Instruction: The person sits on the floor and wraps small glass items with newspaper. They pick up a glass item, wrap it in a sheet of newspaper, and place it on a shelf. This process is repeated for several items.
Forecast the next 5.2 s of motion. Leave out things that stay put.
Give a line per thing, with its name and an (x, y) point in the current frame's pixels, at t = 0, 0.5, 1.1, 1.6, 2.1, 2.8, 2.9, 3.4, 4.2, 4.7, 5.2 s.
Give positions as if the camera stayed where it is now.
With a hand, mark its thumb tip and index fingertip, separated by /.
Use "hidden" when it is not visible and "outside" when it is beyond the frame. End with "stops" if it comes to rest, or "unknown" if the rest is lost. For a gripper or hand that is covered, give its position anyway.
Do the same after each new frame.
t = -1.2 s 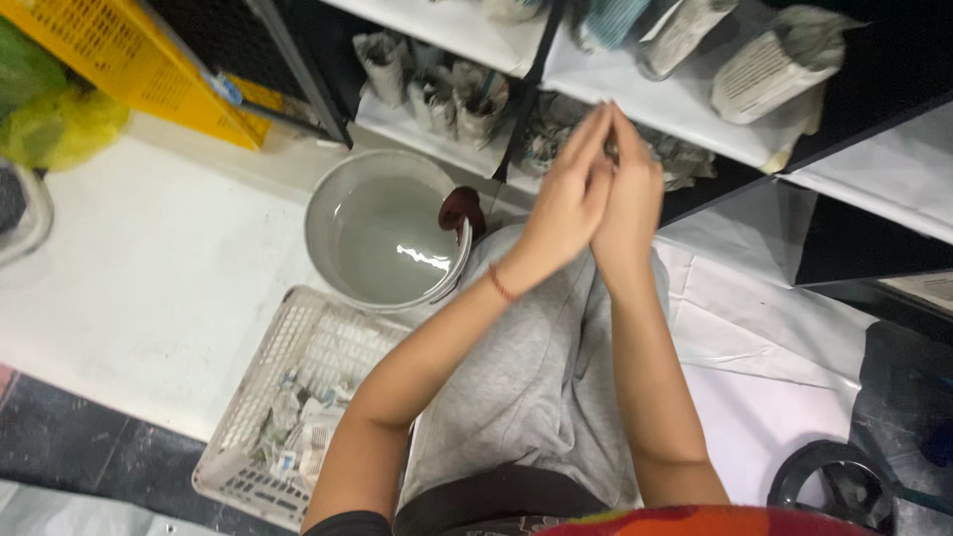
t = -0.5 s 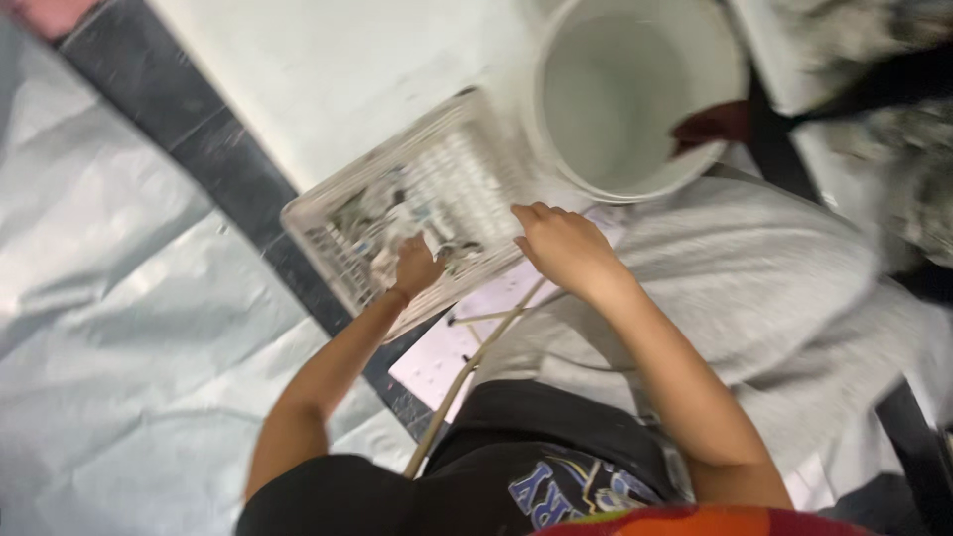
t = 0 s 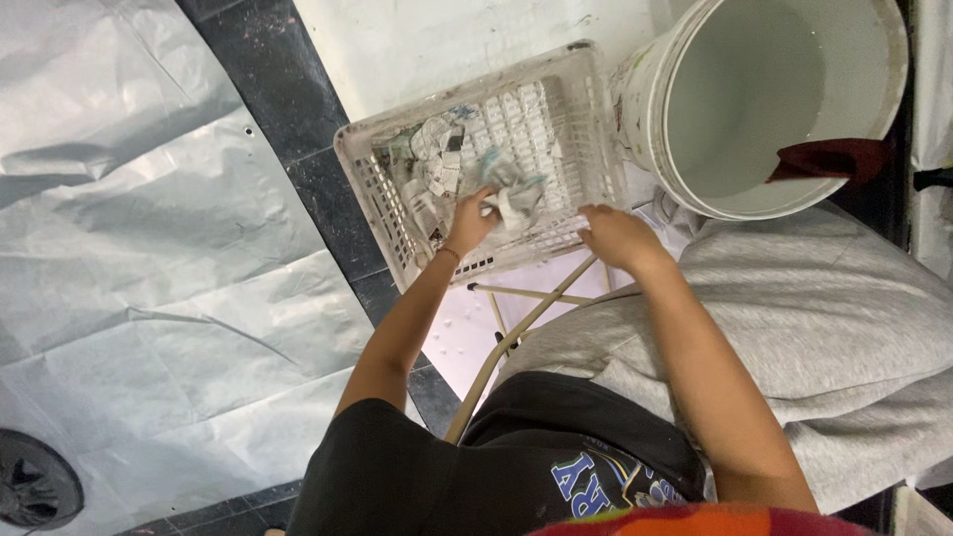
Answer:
newspaper sheet with blue print: (509, 201) (528, 179) (490, 165) (537, 167) (540, 167) (537, 154) (541, 154) (536, 166) (511, 164) stops
left hand: (502, 211)/(501, 189) (485, 182)/(483, 161) (471, 176)/(442, 142) (468, 186)/(444, 163) (488, 191)/(490, 142) (477, 194)/(446, 174) (470, 180)/(440, 154) (475, 199)/(480, 193) (485, 174)/(467, 176) (485, 173)/(448, 155) (498, 193)/(503, 175)
right hand: (579, 232)/(577, 204) (578, 177)/(592, 150) (586, 184)/(586, 168) (596, 181)/(601, 180) (611, 156)/(622, 156) (601, 149)/(612, 150) (602, 145)/(614, 149) (601, 143)/(616, 147) (570, 204)/(564, 188) stops

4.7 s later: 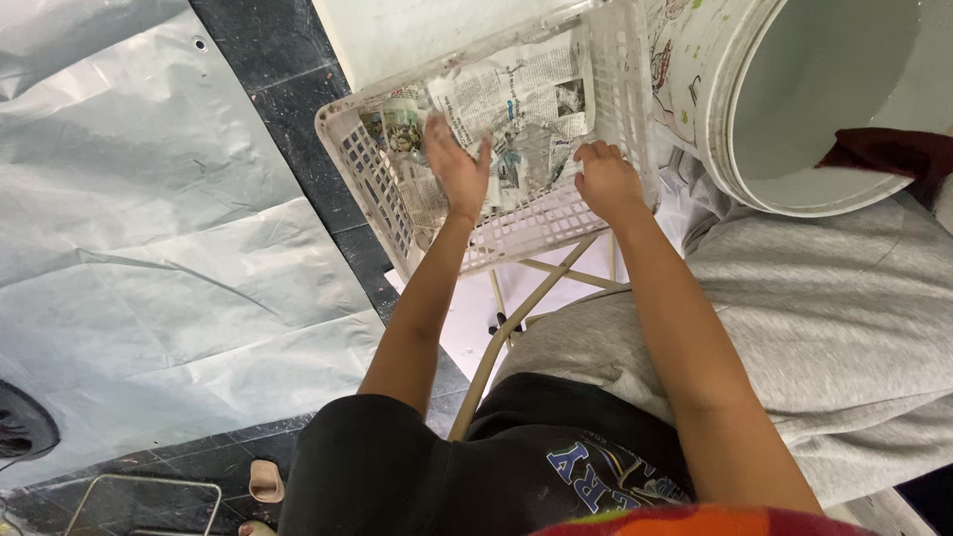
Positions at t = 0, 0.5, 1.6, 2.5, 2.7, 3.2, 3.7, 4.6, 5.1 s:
newspaper sheet with blue print: (517, 112) (515, 117) (521, 139) (517, 94) (519, 94) (513, 89) stops
crumpled newspaper sheet: hidden hidden hidden (507, 181) (507, 181) (496, 175) (497, 163) (503, 167) (521, 158)
left hand: (486, 136)/(443, 115) (499, 158)/(505, 137) (440, 124)/(436, 118) (464, 125)/(435, 96) (465, 111)/(439, 82) (504, 206)/(492, 194) (492, 166)/(497, 166) (444, 140)/(429, 164) (448, 150)/(450, 143)
right hand: (580, 177)/(579, 161) (582, 179)/(581, 159) (588, 137)/(612, 100) (562, 185)/(560, 162) (563, 187)/(561, 163) (563, 188)/(562, 170) (496, 215)/(529, 138) (574, 166)/(580, 158) (617, 123)/(624, 128)

